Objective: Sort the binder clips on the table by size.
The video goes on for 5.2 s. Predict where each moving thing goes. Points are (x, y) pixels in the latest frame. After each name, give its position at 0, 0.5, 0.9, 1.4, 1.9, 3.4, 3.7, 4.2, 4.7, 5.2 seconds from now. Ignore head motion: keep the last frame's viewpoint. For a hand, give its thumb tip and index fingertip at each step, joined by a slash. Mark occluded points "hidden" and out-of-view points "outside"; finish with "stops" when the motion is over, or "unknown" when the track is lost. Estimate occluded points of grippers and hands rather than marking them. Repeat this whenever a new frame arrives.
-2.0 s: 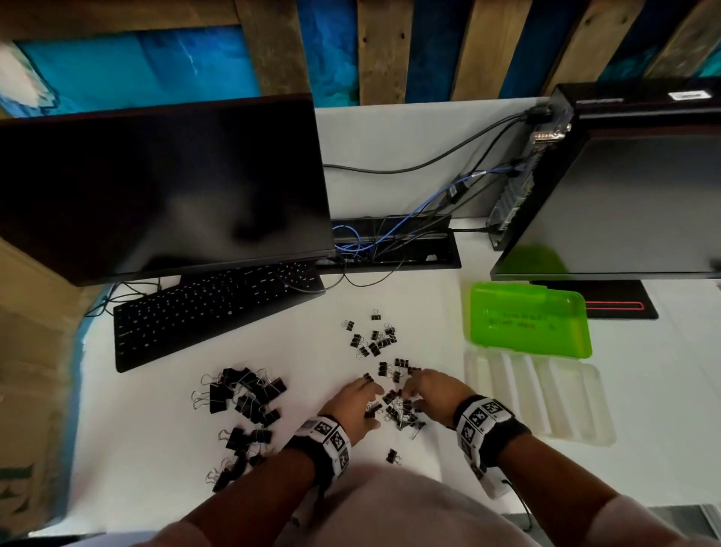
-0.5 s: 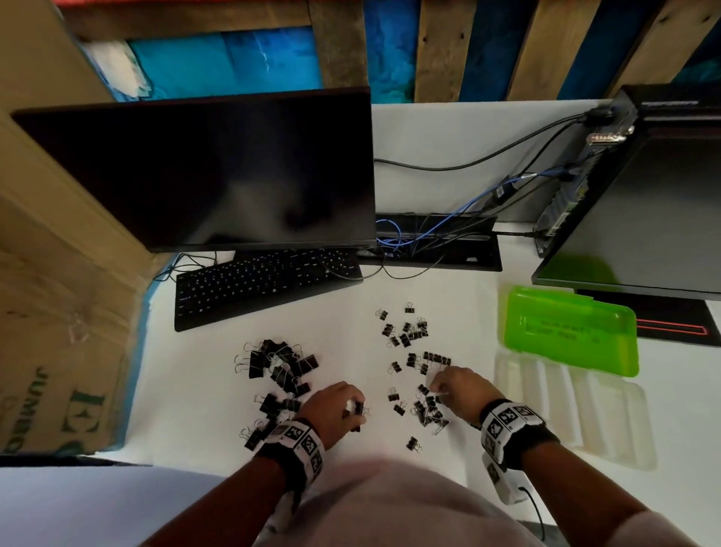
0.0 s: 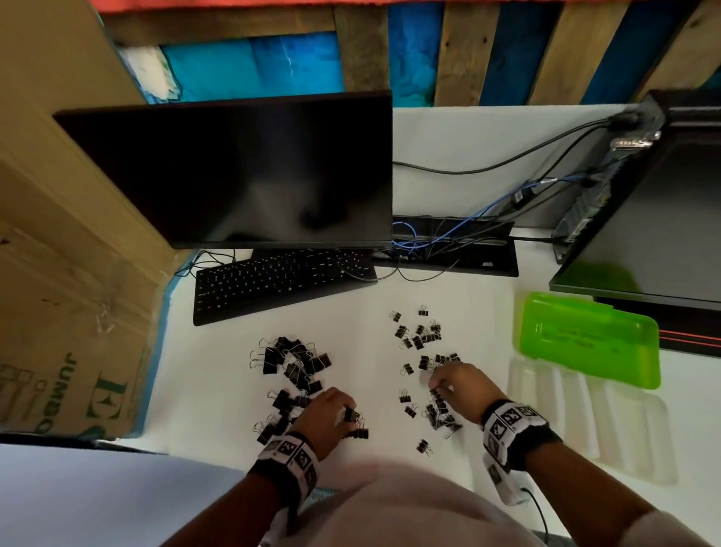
bunch of small black binder clips: (435, 359) (435, 359) (435, 359) (435, 359) (435, 359) (435, 359) (435, 359) (435, 359) (433, 364) (427, 341)
bunch of medium black binder clips: (353, 420) (353, 424) (359, 427) (367, 425) (364, 433) hidden hidden hidden hidden hidden
left hand: (355, 418)/(354, 405) (352, 440)/(356, 401) (348, 443)/(361, 410) (362, 440)/(370, 410) (367, 460)/(392, 413) (369, 436)/(390, 404) (384, 462)/(388, 410) (390, 430)/(397, 409) (374, 424)/(379, 422) (386, 431)/(392, 425)
right hand: (440, 386)/(430, 387) (387, 403)/(368, 403) (413, 388)/(391, 388) (401, 420)/(376, 425) (378, 460)/(376, 457) (408, 483)/(402, 478) (399, 429)/(375, 420) (437, 411)/(420, 405) (430, 378)/(421, 365) (432, 343)/(419, 331)

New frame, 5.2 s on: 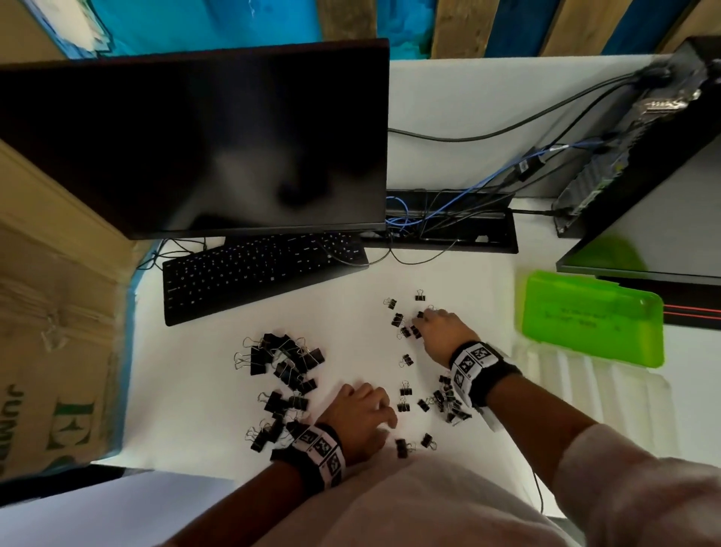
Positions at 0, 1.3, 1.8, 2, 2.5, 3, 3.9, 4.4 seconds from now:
bunch of small black binder clips: (426, 329) (451, 393) (459, 379) (464, 372) (461, 368) stops
black binder clip: hidden hidden (447, 394) (437, 391) (444, 384) (372, 390) hidden hidden
left hand: (389, 430)/(394, 422) (438, 410)/(445, 380) (434, 388)/(437, 382) (427, 383)/(436, 377) (434, 386)/(452, 374) (363, 391)/(361, 382) (386, 408)/(407, 387) (405, 413)/(411, 382)
right hand: (432, 332)/(417, 319) (458, 424)/(451, 394) (474, 398)/(477, 396) (474, 393)/(483, 390) (461, 393)/(470, 390) (379, 392)/(381, 388) (457, 429)/(449, 424) (468, 410)/(454, 395)

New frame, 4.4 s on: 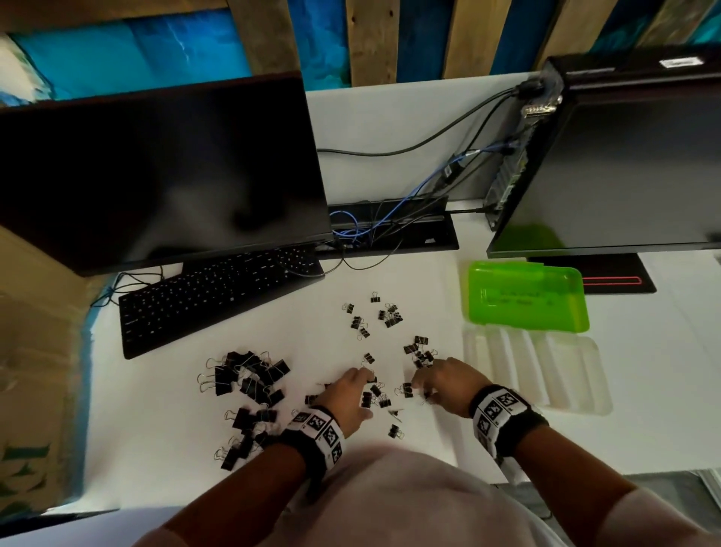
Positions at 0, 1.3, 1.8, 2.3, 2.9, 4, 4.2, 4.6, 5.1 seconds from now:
bunch of small black binder clips: (420, 352) (422, 357) (406, 346) (410, 361) stops
left hand: (370, 408)/(373, 378) (393, 437)/(390, 363) (386, 370)/(391, 336) (395, 321)/(399, 312) (384, 333)/(389, 332) (381, 355)/(396, 359) (389, 357)/(403, 359) (370, 337)/(381, 338) (372, 327)/(380, 328)
right hand: (428, 396)/(414, 384) (440, 368)/(416, 337) (410, 357)/(393, 348) (428, 337)/(412, 336) (430, 339)/(421, 337) (415, 373)/(401, 373) (417, 368)/(405, 370) (423, 359)/(410, 360) (400, 340)/(381, 331)

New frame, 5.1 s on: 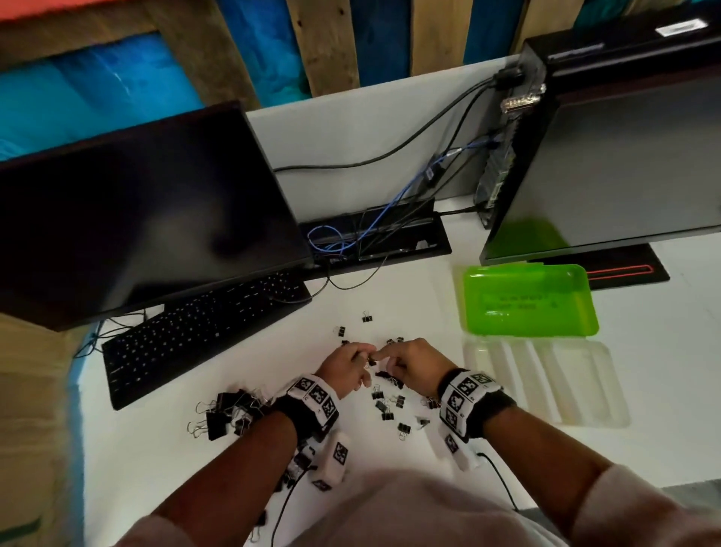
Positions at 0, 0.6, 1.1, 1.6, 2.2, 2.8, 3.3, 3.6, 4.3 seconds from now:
bunch of small black binder clips: (392, 386) (392, 386) (392, 386) (392, 386) (392, 386) (392, 386) (400, 393) (381, 362) (388, 362)
left hand: (364, 353)/(374, 352) (360, 342)/(371, 343) (354, 339)/(343, 331) (332, 346)/(325, 359) (309, 437)/(316, 437) (323, 381)/(326, 369) (367, 400)/(368, 318) (380, 418)/(390, 333) (401, 404)/(386, 330)
right hand: (394, 366)/(374, 357) (394, 365)/(384, 364) (412, 370)/(395, 374) (396, 374)/(382, 378) (332, 426)/(322, 430) (449, 404)/(429, 387) (415, 427)/(417, 384) (396, 383)/(398, 358) (404, 369)/(389, 343)

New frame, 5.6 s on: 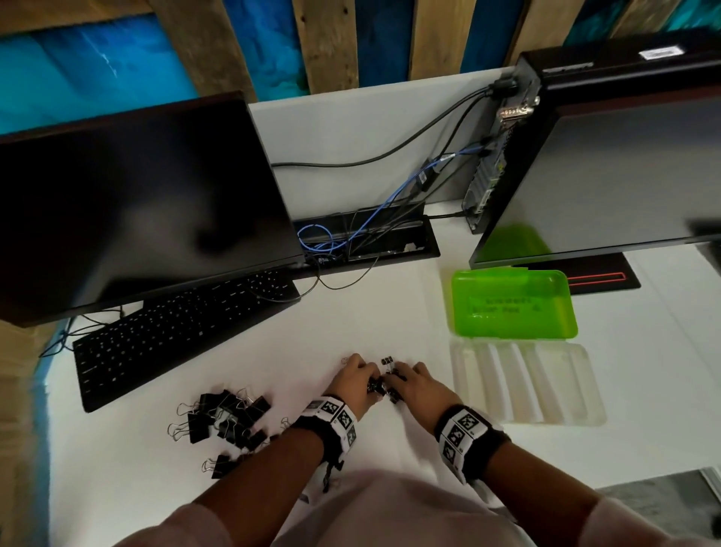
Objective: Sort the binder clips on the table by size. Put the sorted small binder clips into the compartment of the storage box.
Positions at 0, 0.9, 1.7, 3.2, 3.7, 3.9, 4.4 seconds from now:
bunch of small black binder clips: (383, 385) (403, 393) (487, 388) (478, 390) stops
small black binder clip: (386, 361) (386, 361) (386, 361) (400, 385) hidden hidden hidden
small black binder clip: hidden (351, 364) (351, 364) (376, 376) hidden hidden hidden
left hand: (381, 393)/(378, 377) (404, 402)/(405, 392) (488, 401)/(489, 371) (381, 400)/(386, 391) (408, 388)/(424, 394) (408, 410)/(419, 414) (433, 410)/(436, 406)
right hand: (410, 388)/(384, 369) (419, 404)/(410, 398) (504, 400)/(497, 404) (417, 419)/(408, 407) (475, 376)/(464, 352) (481, 395)/(475, 373) (498, 392)/(482, 377)

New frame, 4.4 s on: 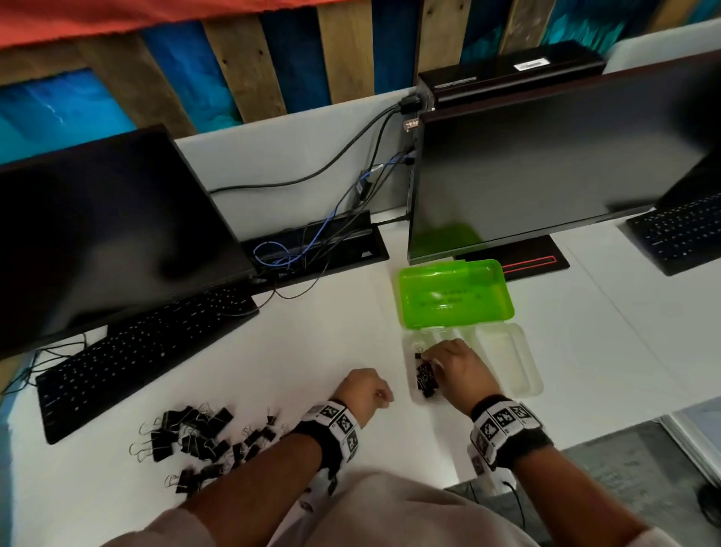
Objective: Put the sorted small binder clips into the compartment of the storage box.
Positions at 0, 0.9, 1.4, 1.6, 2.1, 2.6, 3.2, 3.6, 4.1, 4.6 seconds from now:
bunch of medium black binder clips: hidden hidden (276, 463) (275, 467) (287, 449) (280, 445) (312, 414) (327, 417) (362, 392) (471, 357)
medium black binder clip: hidden hidden (284, 485) (282, 485) (309, 468) (309, 468) (309, 468) (309, 468) (309, 468) (382, 419)
medium black binder clip: hidden hidden hidden hidden hidden hidden (267, 446) (267, 446) (267, 446) (376, 415)
left hand: (386, 400)/(389, 396) (324, 398)/(344, 389) (268, 473)/(258, 434) (282, 494)/(264, 435) (276, 463)/(274, 421) (255, 455)/(261, 418) (294, 472)/(299, 405) (311, 452)/(317, 391) (336, 459)/(354, 406) (379, 421)/(380, 416)
right hand: (443, 375)/(427, 362) (381, 387)/(364, 383) (300, 490)/(266, 442) (298, 471)/(279, 455) (300, 458)/(276, 421) (289, 452)/(269, 439) (327, 431)/(305, 422) (329, 430)/(325, 428) (354, 406)/(353, 407) (459, 371)/(459, 368)

